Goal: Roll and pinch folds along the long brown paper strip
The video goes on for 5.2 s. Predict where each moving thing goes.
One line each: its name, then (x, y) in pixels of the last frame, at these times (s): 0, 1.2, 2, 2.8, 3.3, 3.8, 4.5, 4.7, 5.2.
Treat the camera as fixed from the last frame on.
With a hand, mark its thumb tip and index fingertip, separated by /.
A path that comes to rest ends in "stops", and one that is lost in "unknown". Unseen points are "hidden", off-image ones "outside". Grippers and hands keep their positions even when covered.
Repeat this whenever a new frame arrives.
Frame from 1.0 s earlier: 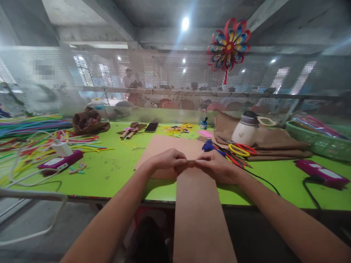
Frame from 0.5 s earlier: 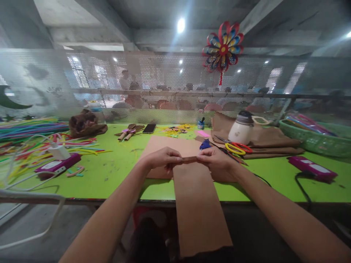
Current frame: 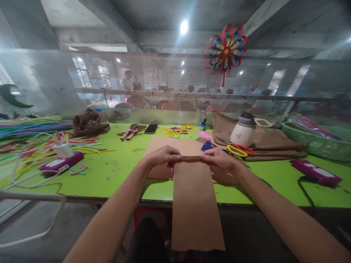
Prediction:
long brown paper strip: (195, 199) (185, 210) (192, 210) (190, 209) (189, 208) (191, 209) (196, 209) (192, 203) (197, 205)
left hand: (183, 159)/(179, 164) (191, 165)/(189, 168) (187, 167)/(186, 167) (181, 166)/(184, 168) (184, 166)/(185, 167) (177, 166)/(181, 168) (180, 164)/(182, 166) (188, 155)/(180, 162) (188, 162)/(184, 168)

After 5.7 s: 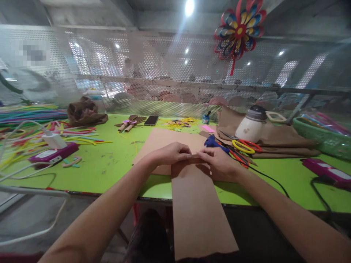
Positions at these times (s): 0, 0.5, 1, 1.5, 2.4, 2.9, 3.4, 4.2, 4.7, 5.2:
long brown paper strip: (200, 203) (198, 205) (199, 202) (203, 198) (209, 201) (213, 198) (211, 196) (209, 196) (196, 188) (200, 208)
left hand: (192, 158)/(190, 160) (191, 161)/(192, 162) (192, 159)/(191, 161) (193, 156)/(192, 160) (194, 158)/(190, 163) (193, 157)/(186, 163) (196, 157)/(193, 162) (193, 156)/(188, 162) (186, 151)/(181, 157) (191, 163)/(192, 166)
right hand: (198, 156)/(196, 159) (199, 157)/(201, 159) (200, 156)/(199, 157) (201, 152)/(200, 154) (200, 154)/(199, 154) (202, 151)/(201, 153) (201, 152)/(202, 153) (203, 151)/(203, 152) (205, 147)/(206, 153) (208, 166)/(196, 153)

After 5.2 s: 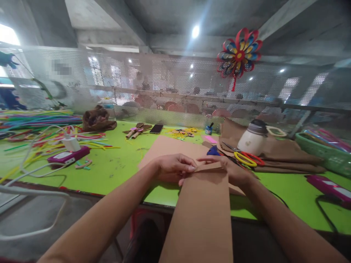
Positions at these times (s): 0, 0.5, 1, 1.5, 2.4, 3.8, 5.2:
long brown paper strip: (202, 215) (226, 213) (195, 215) (197, 212) (195, 204) (198, 211) (210, 201)
left hand: (195, 170)/(195, 173) (196, 165)/(199, 171) (192, 170)/(191, 172) (188, 171)/(189, 170) (193, 171)/(189, 170) (190, 173)/(193, 174) (197, 165)/(195, 169)
right hand: (210, 174)/(199, 161) (209, 167)/(206, 166) (197, 172)/(196, 173) (199, 174)/(198, 176) (197, 171)/(197, 172) (208, 178)/(207, 177) (208, 162)/(202, 153)

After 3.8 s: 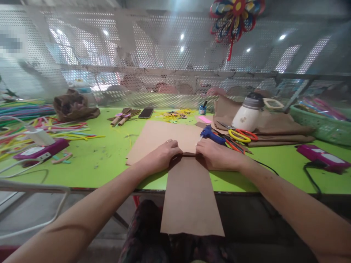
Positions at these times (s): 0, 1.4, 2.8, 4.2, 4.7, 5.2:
long brown paper strip: (190, 192) (202, 182) (210, 184) (202, 178) (203, 188) (177, 194)
left hand: (181, 157)/(185, 157) (188, 148)/(186, 153) (190, 150)/(186, 154) (180, 137)/(175, 147) (191, 158)/(192, 163) (184, 151)/(183, 152)
right hand: (200, 159)/(200, 159) (199, 144)/(193, 135) (200, 142)/(201, 145) (208, 129)/(198, 129) (202, 156)/(197, 154) (187, 158)/(186, 158)

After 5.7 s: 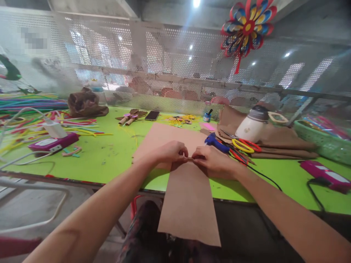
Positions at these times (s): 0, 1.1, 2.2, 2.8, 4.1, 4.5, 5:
long brown paper strip: (189, 198) (192, 189) (192, 197) (193, 197) (198, 190) stops
left hand: (186, 160)/(187, 159) (183, 159)/(186, 157) (182, 159)/(182, 161) (190, 159)/(184, 158) (198, 150)/(190, 158) (194, 151)/(187, 158) (194, 151)/(189, 157)
right hand: (195, 162)/(192, 162) (199, 161)/(195, 161) (199, 161)/(202, 164) (202, 163)/(204, 164) (204, 156)/(202, 157) (202, 154)/(195, 143) (192, 146)/(197, 153)

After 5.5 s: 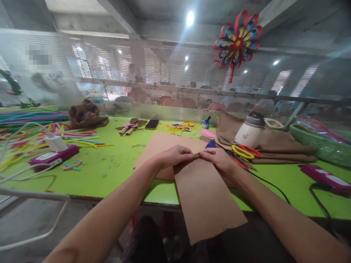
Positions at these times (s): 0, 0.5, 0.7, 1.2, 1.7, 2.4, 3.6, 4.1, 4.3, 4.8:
long brown paper strip: (206, 195) (205, 192) (205, 193) (208, 189) (213, 191) (211, 186) (205, 180) (201, 177) (200, 176) (206, 203)
left hand: (198, 156)/(192, 164) (199, 157)/(192, 163) (199, 157)/(193, 163) (195, 159)/(190, 166) (196, 160)/(191, 168) (192, 158)/(183, 164) (188, 151)/(186, 156) (187, 151)/(185, 155) (186, 148)/(185, 153) (194, 163)/(196, 165)

